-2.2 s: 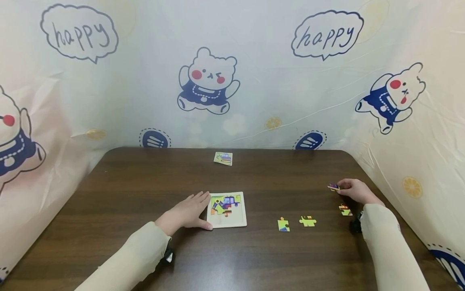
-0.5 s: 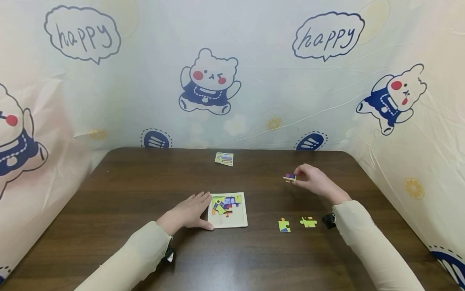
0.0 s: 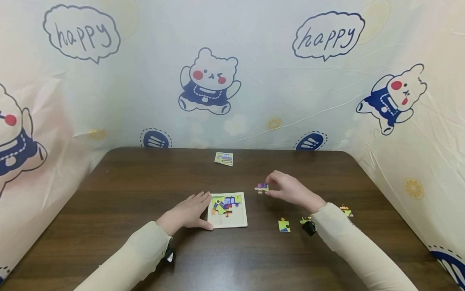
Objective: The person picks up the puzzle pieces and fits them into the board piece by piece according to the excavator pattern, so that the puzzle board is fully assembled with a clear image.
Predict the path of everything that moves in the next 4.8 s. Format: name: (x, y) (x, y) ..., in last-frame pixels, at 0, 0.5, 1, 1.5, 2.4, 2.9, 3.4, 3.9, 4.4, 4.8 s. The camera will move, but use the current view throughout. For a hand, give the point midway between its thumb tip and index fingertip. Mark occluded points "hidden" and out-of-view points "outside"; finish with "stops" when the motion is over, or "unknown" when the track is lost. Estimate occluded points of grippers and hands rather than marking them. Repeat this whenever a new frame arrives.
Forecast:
purple and red puzzle piece: (262, 188) (240, 207) stops
green puzzle piece with blue corner: (284, 226) (284, 226) (284, 226) (284, 226) (284, 226) (284, 226) (283, 225) (283, 225) (273, 223) (245, 219)
right hand: (260, 190) (238, 207) (233, 209) (231, 213) (239, 211) (265, 218) (279, 227) (281, 229) (271, 225) (243, 220)

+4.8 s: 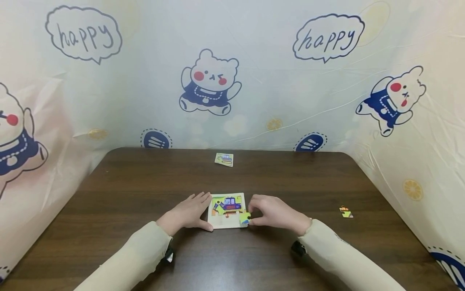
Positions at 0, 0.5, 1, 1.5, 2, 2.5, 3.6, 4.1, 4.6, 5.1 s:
green puzzle piece with blue corner: (245, 219) (219, 221) stops
right hand: (243, 220) (218, 221) (213, 222) (211, 224) (212, 224) (224, 219) (286, 213) (302, 223) (305, 225) (298, 220)

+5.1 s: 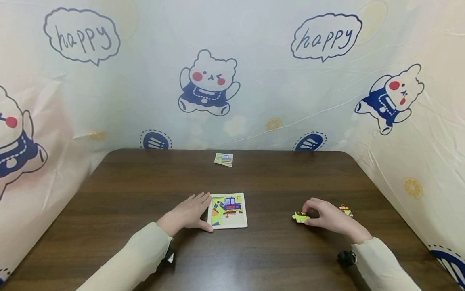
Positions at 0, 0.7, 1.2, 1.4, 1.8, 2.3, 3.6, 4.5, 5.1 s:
green puzzle piece with side tabs: (301, 217) (264, 211) (239, 218) (231, 219) stops
right hand: (297, 220) (262, 214) (236, 219) (229, 221) (224, 221) (222, 225) (272, 200) (329, 205) (341, 215)

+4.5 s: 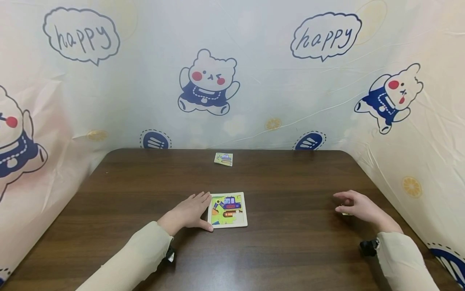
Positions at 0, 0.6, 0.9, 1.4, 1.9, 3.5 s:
green puzzle piece with red-orange edge: (345, 210) (345, 210) (346, 210) (336, 205) (311, 195) (240, 217)
right hand: (329, 204) (341, 214) (342, 215) (333, 208) (308, 199) (233, 222)

